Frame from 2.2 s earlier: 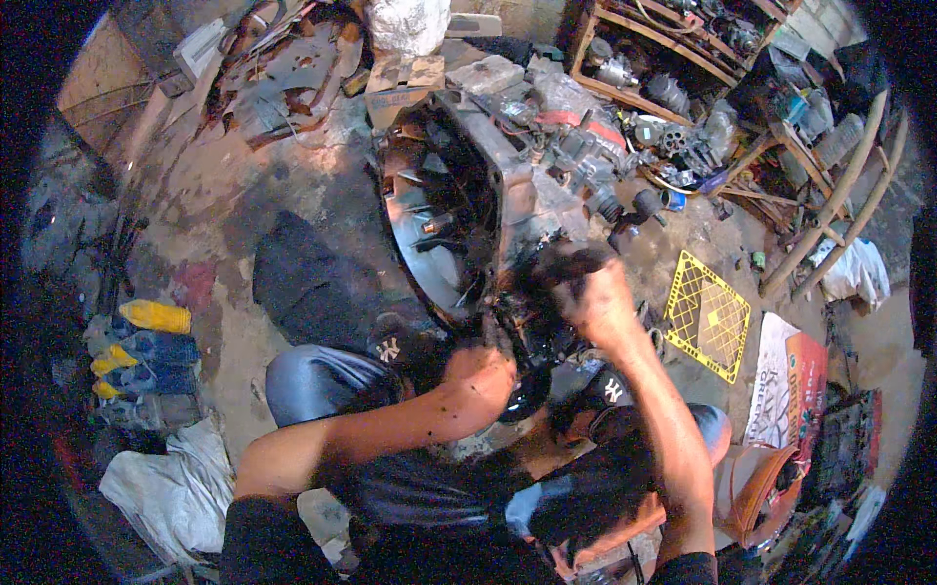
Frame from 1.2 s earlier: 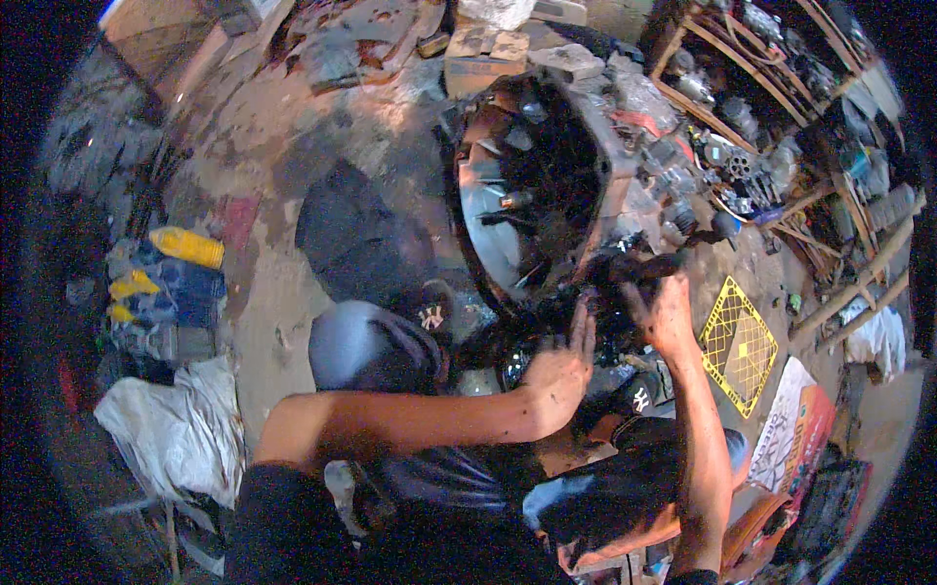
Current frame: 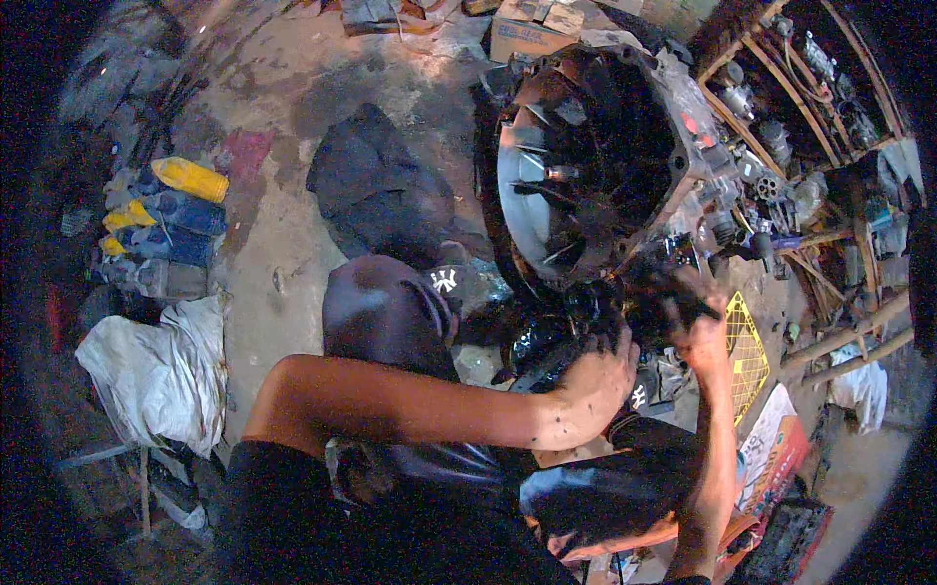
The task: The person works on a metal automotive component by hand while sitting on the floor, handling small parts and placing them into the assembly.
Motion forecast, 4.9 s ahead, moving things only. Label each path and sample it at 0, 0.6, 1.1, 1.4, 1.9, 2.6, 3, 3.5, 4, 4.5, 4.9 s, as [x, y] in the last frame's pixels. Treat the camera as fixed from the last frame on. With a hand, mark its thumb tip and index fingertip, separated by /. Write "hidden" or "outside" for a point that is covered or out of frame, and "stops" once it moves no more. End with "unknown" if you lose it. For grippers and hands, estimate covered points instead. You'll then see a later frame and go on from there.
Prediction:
dark-handled cleaning brush: [674, 288] [683, 280] [691, 282] [690, 267] [692, 271] [698, 265] [742, 276] [678, 251] [662, 264] [639, 272] [671, 255]
left hand: [602, 378]/[621, 343] [616, 401]/[601, 389] [630, 373]/[609, 314] [624, 349]/[592, 303] [623, 352]/[611, 305] [605, 356]/[618, 283] [597, 359]/[617, 294] [604, 344]/[622, 282] [598, 338]/[612, 279] [599, 345]/[617, 287] [592, 347]/[610, 290]
right hand: [670, 310]/[674, 279] [675, 305]/[678, 277] [669, 302]/[669, 276] [661, 295]/[667, 271] [655, 290]/[667, 277] [650, 287]/[670, 275] [710, 267]/[716, 262] [661, 273]/[670, 268] [652, 268]/[665, 266] [644, 268]/[651, 262] [650, 262]/[653, 248]

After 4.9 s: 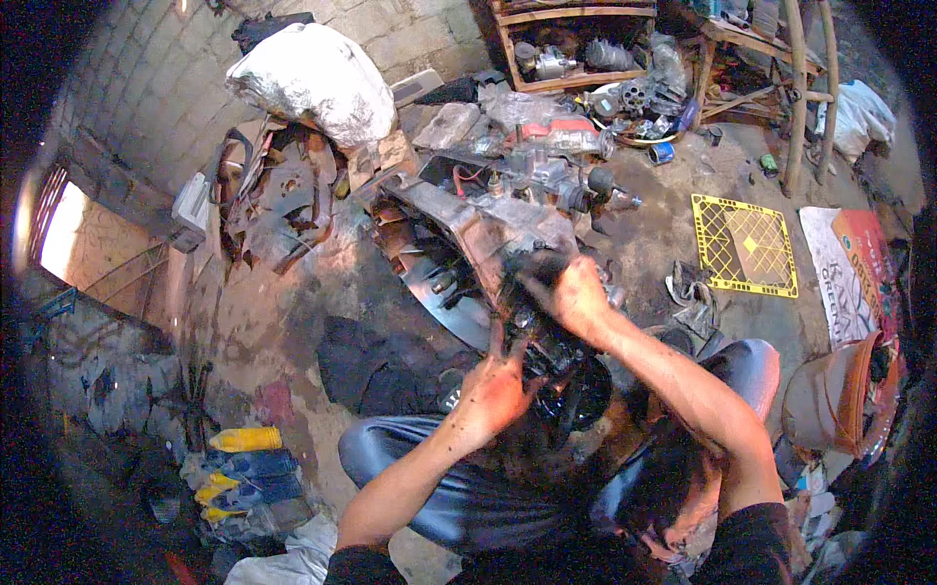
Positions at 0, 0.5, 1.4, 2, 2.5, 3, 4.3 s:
dark-handled cleaning brush: [539, 269] [533, 272] [555, 256] [570, 254] [591, 240] [575, 251] [590, 251]
left hand: [543, 378]/[525, 330] [543, 382]/[521, 333] [556, 343]/[538, 310] [565, 353]/[550, 324] [578, 337]/[577, 321] [597, 378]/[597, 379] [594, 395]/[590, 358]
right hand: [524, 291]/[524, 278] [525, 301]/[523, 285] [568, 276]/[573, 275] [568, 279]/[577, 263] [577, 265]/[587, 236] [577, 265]/[589, 246] [581, 271]/[589, 253]

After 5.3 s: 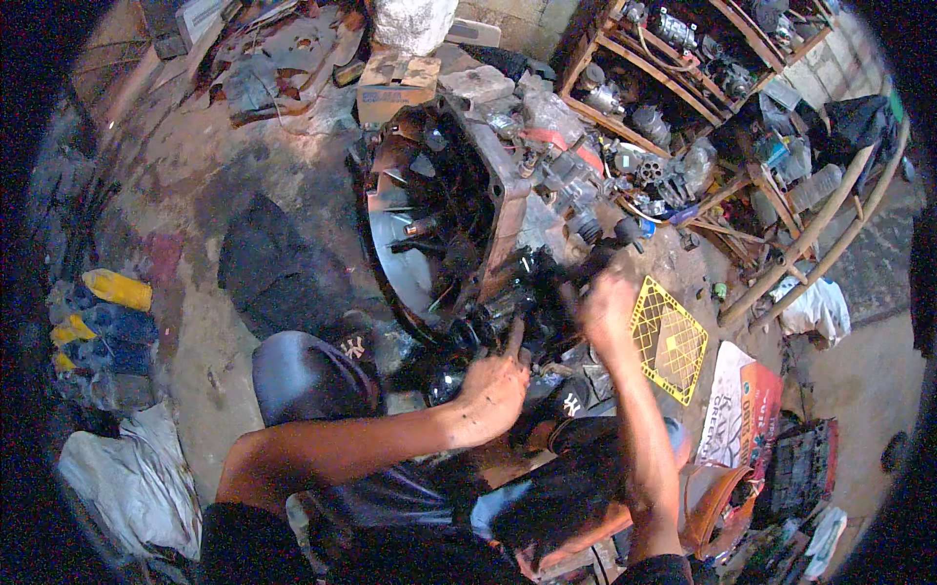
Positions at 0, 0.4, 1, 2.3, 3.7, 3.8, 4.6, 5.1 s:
dark-handled cleaning brush: [586, 269] [605, 273] [589, 264] [549, 270] [555, 273] [541, 279] [549, 271] [509, 345]
left hand: [518, 386]/[517, 359] [537, 354]/[520, 328] [546, 374]/[542, 331] [511, 271]/[508, 253] [473, 360]/[482, 339] [469, 362]/[476, 342] [456, 367]/[484, 335] [450, 366]/[452, 357]
right hand: [556, 297]/[574, 288] [572, 298]/[588, 285] [549, 279]/[566, 281] [519, 297]/[537, 286] [532, 300]/[535, 288] [530, 303]/[533, 291] [521, 305]/[531, 297] [510, 354]/[510, 323]

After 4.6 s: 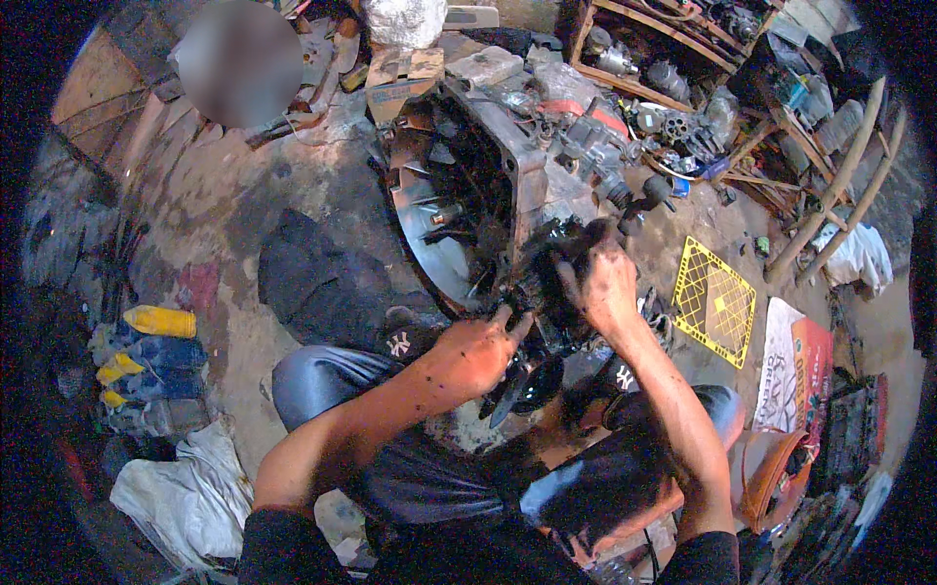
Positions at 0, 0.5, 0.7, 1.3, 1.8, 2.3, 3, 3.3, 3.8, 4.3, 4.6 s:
dark-handled cleaning brush: [583, 243] [550, 324] [538, 356] [559, 273] [583, 269] [591, 261] [595, 234] [620, 208] [627, 231] [642, 261] [647, 256]
left hand: [497, 352]/[523, 317] [490, 352]/[492, 343] [490, 346]/[492, 339] [486, 339]/[510, 305] [513, 336]/[525, 315] [515, 349]/[543, 303] [533, 334]/[546, 301] [564, 306]/[559, 282] [562, 302]/[552, 280] [557, 312]/[544, 291] [557, 303]/[542, 276]
right hand: [558, 281]/[568, 272] [551, 333]/[549, 300] [543, 347]/[546, 309] [551, 282]/[567, 264] [581, 267]/[592, 250] [582, 266]/[599, 254] [574, 268]/[592, 257] [585, 244]/[603, 235] [598, 253]/[606, 233] [627, 274]/[620, 260] [632, 266]/[627, 256]

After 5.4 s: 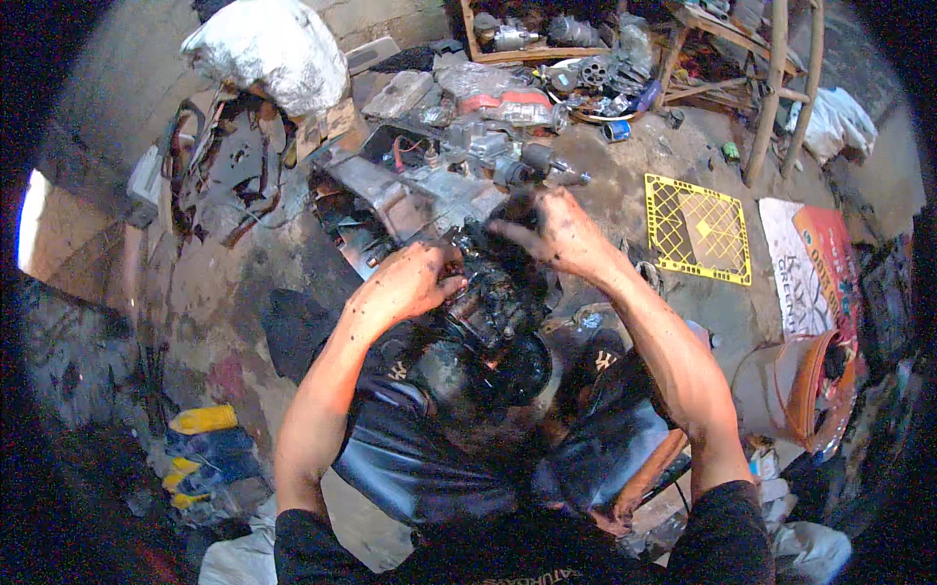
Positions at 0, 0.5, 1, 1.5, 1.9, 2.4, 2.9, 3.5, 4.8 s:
dark-handled cleaning brush: [515, 211] [561, 216] [523, 243] [520, 216] [521, 214] [544, 221] [531, 239] [548, 302] [518, 356]
left hand: [466, 285]/[455, 265] [501, 281]/[490, 256] [491, 284]/[483, 254] [504, 281]/[497, 258] [502, 277]/[492, 257] [499, 280]/[491, 260] [496, 275]/[491, 257] [491, 286]/[479, 270] [490, 352]/[488, 278]
right hand: [499, 236]/[510, 219] [529, 232]/[535, 221] [511, 264]/[510, 245] [510, 246]/[517, 225] [510, 249]/[519, 227] [517, 248]/[528, 231] [524, 271]/[529, 245] [533, 302]/[540, 288] [527, 356]/[523, 318]

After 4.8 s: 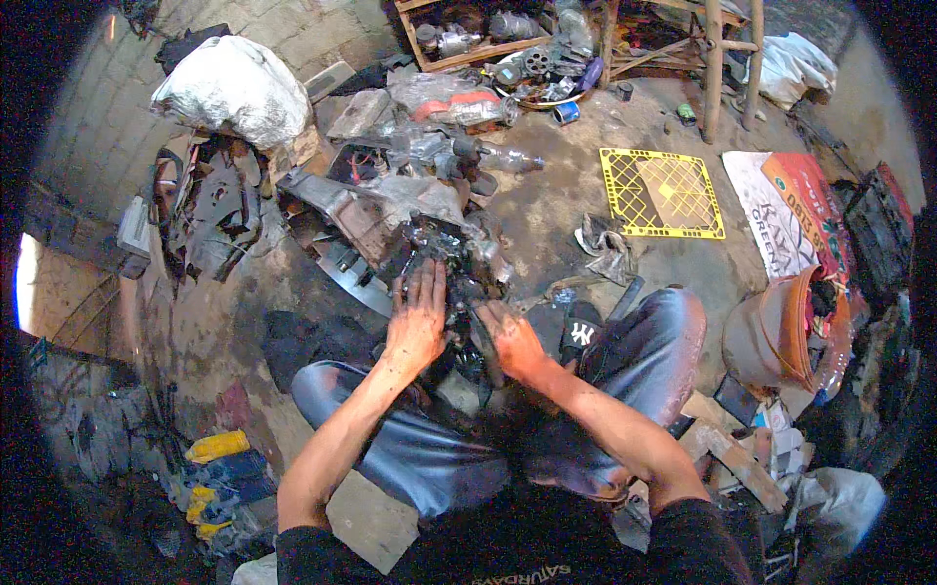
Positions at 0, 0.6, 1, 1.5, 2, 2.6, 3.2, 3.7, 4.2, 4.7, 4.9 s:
dark-handled cleaning brush: [480, 333] [509, 340] [501, 337] [513, 318] [496, 301] [521, 288] [534, 314] [522, 309] [522, 313] [513, 326] [507, 328]
left hand: [454, 334]/[436, 264] [452, 337]/[435, 266] [450, 336]/[433, 264] [451, 335]/[434, 262] [448, 331]/[438, 263] [451, 325]/[440, 258] [452, 306]/[444, 253] [447, 311]/[441, 259] stops
right hand: [489, 332]/[478, 297] [490, 327]/[493, 307] [489, 326]/[495, 313] [488, 330]/[495, 307] [473, 299]/[475, 282] [494, 298]/[498, 284] [503, 312]/[504, 297] [491, 302]/[499, 293] [493, 303]/[499, 293] [495, 321]/[492, 299] [502, 328]/[497, 303]

